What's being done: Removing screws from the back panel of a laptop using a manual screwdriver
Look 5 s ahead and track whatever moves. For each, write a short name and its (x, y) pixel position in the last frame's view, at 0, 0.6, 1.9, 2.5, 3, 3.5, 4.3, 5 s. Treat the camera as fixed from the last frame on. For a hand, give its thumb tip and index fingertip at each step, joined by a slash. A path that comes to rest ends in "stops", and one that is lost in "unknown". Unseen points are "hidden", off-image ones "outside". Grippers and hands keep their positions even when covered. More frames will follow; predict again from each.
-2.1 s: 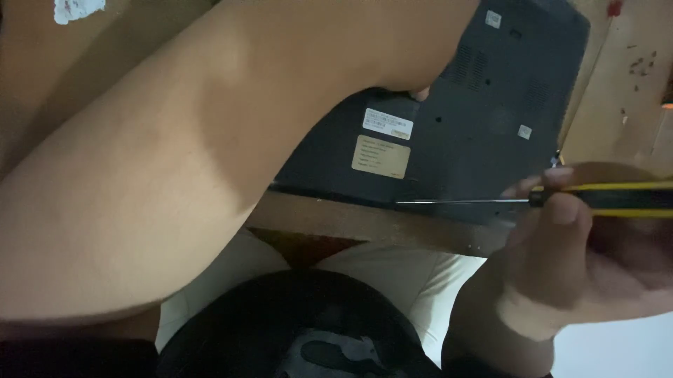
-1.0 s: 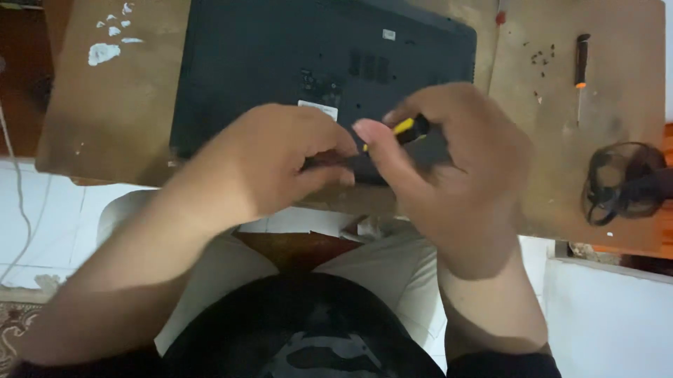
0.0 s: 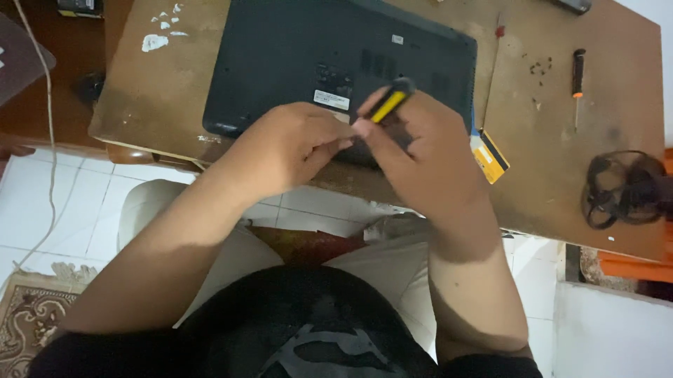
yellow and black screwdriver: (374, 116) (428, 121) (612, 126) (597, 130) (596, 127) (591, 128) (598, 129) (600, 132)
black laptop: (343, 79) (343, 79) (343, 79) (343, 79) (343, 79) (343, 79) (350, 75) (357, 57)
left hand: (340, 141)/(350, 144) (327, 153)/(334, 140) (324, 164)/(339, 155) (338, 164)/(344, 147) (335, 162)/(347, 135) (339, 161)/(349, 135) (339, 159)/(352, 122) (350, 146)/(357, 101)
right hand: (358, 124)/(358, 121) (429, 113)/(424, 116) (619, 124)/(625, 125) (600, 126)/(603, 129) (600, 126)/(603, 126) (594, 123)/(596, 123) (613, 123)/(616, 132) (614, 128)/(612, 133)

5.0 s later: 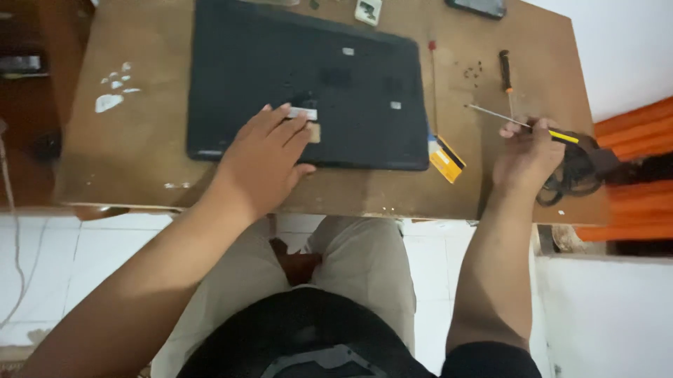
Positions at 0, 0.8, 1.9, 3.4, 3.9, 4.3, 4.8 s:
yellow and black screwdriver: (530, 126) (273, 90) (264, 98) (261, 103) (250, 110) (248, 109) (204, 103)
black laptop: (308, 88) (321, 82) stops
left hand: (314, 171)/(313, 130) (199, 164)/(195, 93) (201, 164)/(196, 93) (202, 157)/(194, 90) (200, 162)/(195, 91) (203, 164)/(197, 92) (192, 152)/(188, 90)
right hand: (540, 121)/(539, 125) (262, 79)/(270, 86) (255, 86)/(264, 90) (246, 91)/(261, 92) (234, 101)/(247, 105) (232, 98)/(245, 104) (182, 107)/(199, 124)

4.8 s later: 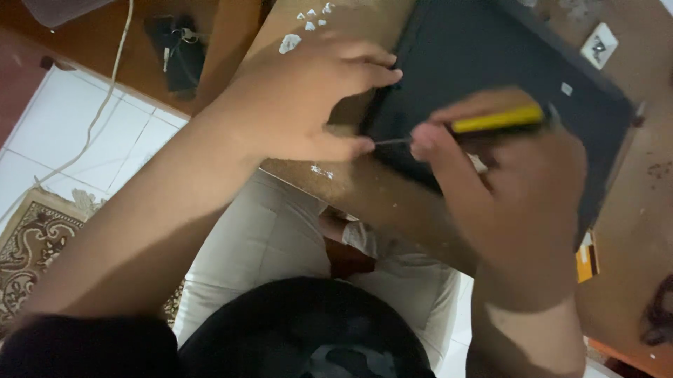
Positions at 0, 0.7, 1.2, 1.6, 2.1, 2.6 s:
yellow and black screwdriver: (454, 129) (446, 141) (451, 131) (451, 131) (443, 119) outside
left hand: (366, 149)/(400, 78) (403, 147)/(401, 148) (393, 149)/(402, 144) (383, 143)/(392, 144) (387, 144)/(393, 145) (380, 171)/(400, 138)
right hand: (429, 123)/(424, 144) (472, 127)/(460, 49) (474, 103)/(468, 80) (461, 116)/(471, 95) (416, 128)/(424, 112) outside

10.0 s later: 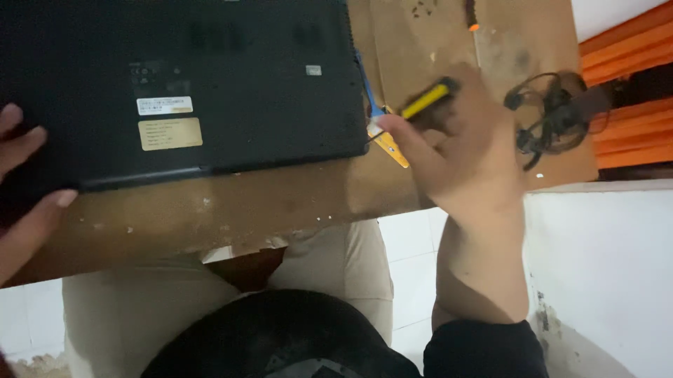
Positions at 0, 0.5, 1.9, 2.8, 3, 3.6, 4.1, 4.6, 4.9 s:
yellow and black screwdriver: (405, 114) (408, 102) (414, 118) (437, 114) (523, 82) (515, 22) (528, 26) (484, 120) (422, 134)
left hand: (74, 191)/(48, 123) (375, 135)/(362, 135) (375, 136)/(365, 139) (369, 131)/(371, 128) (343, 109)/(371, 96) (330, 115)/(350, 84) (328, 115)/(347, 83) (272, 70)/(304, 47) (297, 80)/(292, 27)
right hand: (386, 117)/(429, 101) (386, 100)/(433, 94) (422, 100)/(423, 90) (439, 96)/(457, 79) (565, 45)/(570, 43) (541, 21)/(543, 26) (565, 23)/(563, 28) (531, 110)/(532, 114) (463, 121)/(462, 124)

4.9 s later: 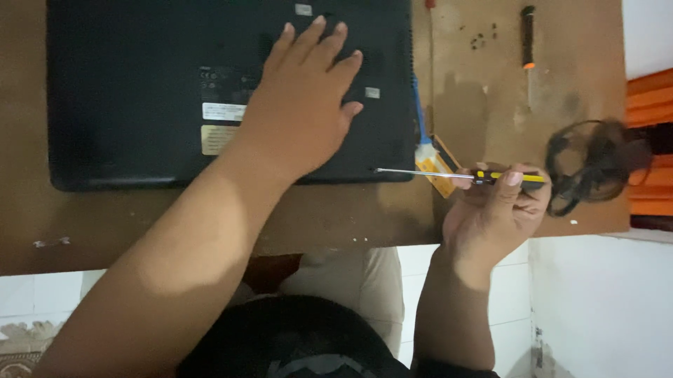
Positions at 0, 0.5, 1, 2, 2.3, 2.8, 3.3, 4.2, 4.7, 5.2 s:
yellow and black screwdriver: (471, 176) (465, 172) (461, 171) (472, 186) (474, 189) (463, 172) (454, 162) (433, 155) (427, 149) (434, 148)
left hand: (353, 105)/(358, 53) (353, 101)/(355, 52) (354, 100)/(354, 51) (368, 161)/(365, 58) (365, 152)/(364, 60) (365, 151)/(364, 60) (364, 152)/(364, 60) (393, 166)/(392, 168) (391, 166)/(385, 168) (387, 155)/(397, 148)
right hand: (519, 173)/(514, 174) (511, 167)/(504, 168) (508, 165)/(503, 165) (511, 185)/(527, 186) (506, 191)/(536, 184) (476, 160)/(511, 157) (458, 145)/(493, 140) (441, 148)/(454, 123) (418, 143)/(443, 135) (440, 147)/(465, 133)

